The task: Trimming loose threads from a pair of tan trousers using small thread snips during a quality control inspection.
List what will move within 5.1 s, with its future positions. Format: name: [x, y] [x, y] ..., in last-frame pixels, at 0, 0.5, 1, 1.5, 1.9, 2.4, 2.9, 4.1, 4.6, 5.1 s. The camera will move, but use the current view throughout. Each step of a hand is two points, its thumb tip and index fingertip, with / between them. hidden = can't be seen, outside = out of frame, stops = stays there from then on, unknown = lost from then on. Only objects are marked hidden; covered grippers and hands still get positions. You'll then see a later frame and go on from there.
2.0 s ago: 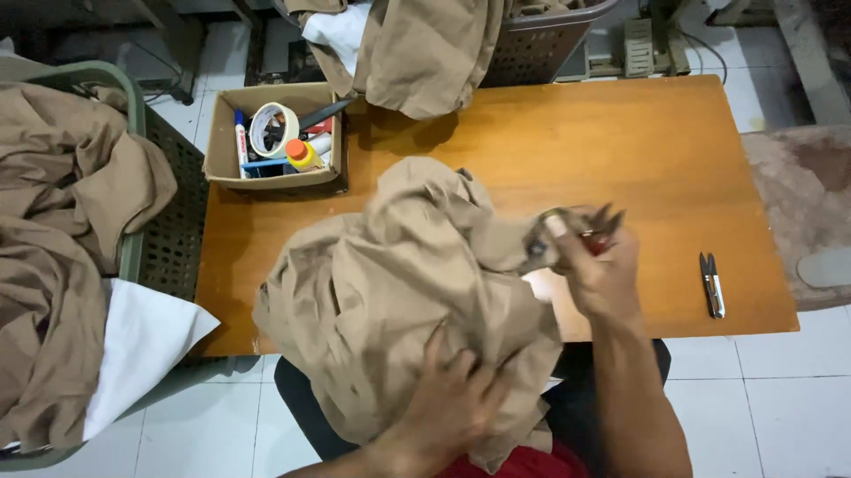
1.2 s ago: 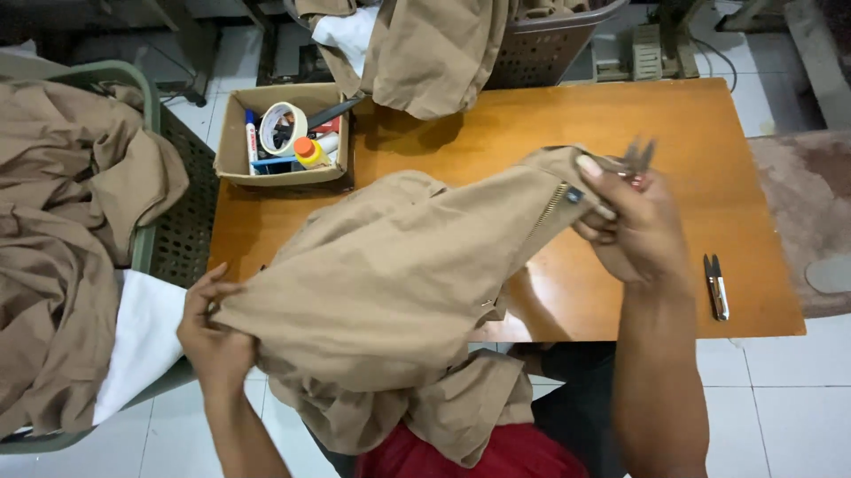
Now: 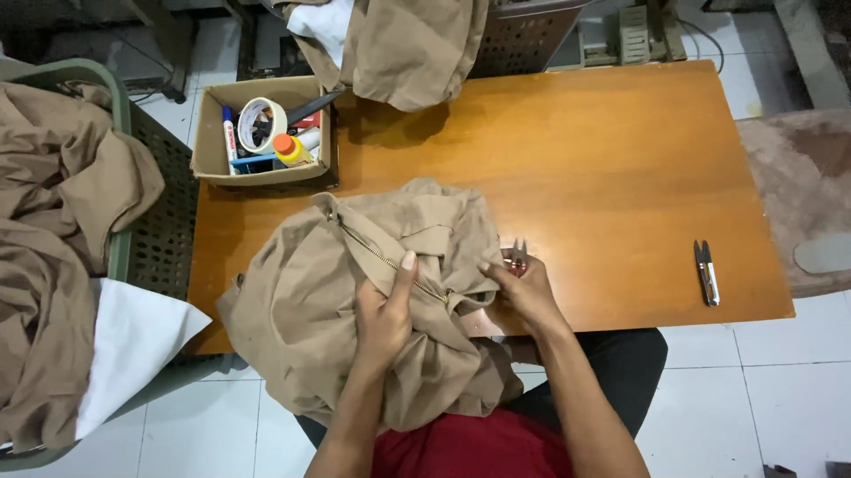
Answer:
tan trousers: [372, 303] [439, 307] [415, 288] [407, 289] [396, 288] [393, 275] [393, 275] [398, 268] [398, 271] [400, 276]
red thread snips: [517, 258] [732, 306] [709, 135] [508, 233] [527, 216] [527, 218] [521, 284] [542, 291] [546, 289] [542, 297]
left hand: [413, 257]/[420, 250] [402, 269]/[407, 303] [365, 185]/[382, 206] [400, 203]/[392, 206] [461, 267]/[450, 236] [472, 293]/[463, 303] [465, 284]/[465, 293] [467, 294]/[471, 299] [473, 301]/[464, 310] [470, 277]/[467, 244]
right hand: [484, 262]/[490, 260] [638, 265]/[667, 271] [652, 97]/[686, 107] [468, 248]/[472, 217] [489, 227]/[499, 239] [484, 234]/[489, 237] [473, 281]/[470, 251] [496, 277]/[495, 278] [503, 268]/[500, 285] [507, 274]/[503, 283]

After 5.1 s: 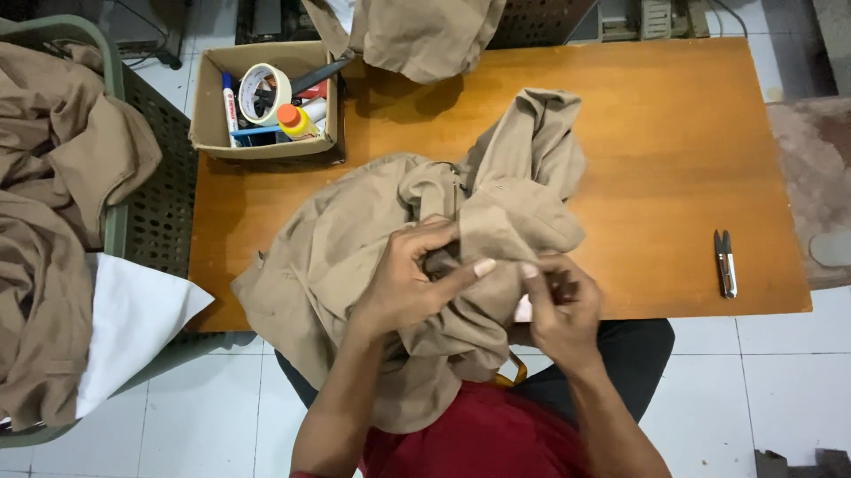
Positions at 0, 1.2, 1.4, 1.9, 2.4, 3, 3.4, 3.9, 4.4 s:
tan trousers: [412, 263] [428, 275] [425, 273] [424, 275] [427, 273] [432, 267] [434, 264] stops
red thread snips: [561, 289] [602, 264] [593, 344] [610, 322] [619, 320] [562, 331] [556, 329] stops
left hand: [489, 267]/[487, 232] [503, 304]/[459, 284] [503, 299]/[457, 280] [490, 283]/[499, 244] [515, 297]/[515, 273] [522, 313]/[516, 284] stops
right hand: [525, 264]/[520, 273] [564, 236]/[571, 216] [565, 320]/[579, 284] [544, 296]/[552, 278] [565, 297]/[563, 280] [572, 325]/[567, 314] [575, 320]/[564, 313] [571, 326]/[567, 316] [567, 319]/[563, 316]

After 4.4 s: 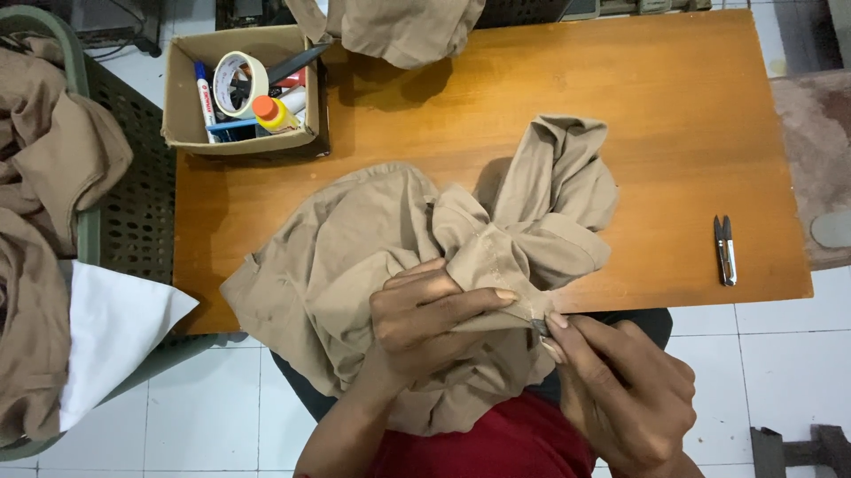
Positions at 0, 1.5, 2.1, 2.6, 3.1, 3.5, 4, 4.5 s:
tan trousers: [419, 268] [423, 243] [429, 249] [420, 253] [422, 256] [425, 253] [420, 259] [409, 253]
red thread snips: [547, 332] [526, 248] [585, 207] [572, 226] [585, 278] [608, 262] [561, 314] [503, 330]
left hand: [506, 321]/[507, 293] [431, 60]/[421, 16] [484, 217]/[455, 185] [474, 246]/[461, 263] [453, 231]/[442, 252] [459, 236]/[430, 216] [450, 311]/[433, 312] [391, 273]/[375, 271]
right hand: [559, 325]/[554, 323] [489, 251]/[530, 270] [528, 203]/[533, 214] [516, 216]/[520, 216] [543, 270]/[543, 272] [565, 245]/[562, 254] [514, 312]/[527, 326] [465, 362]/[465, 316]

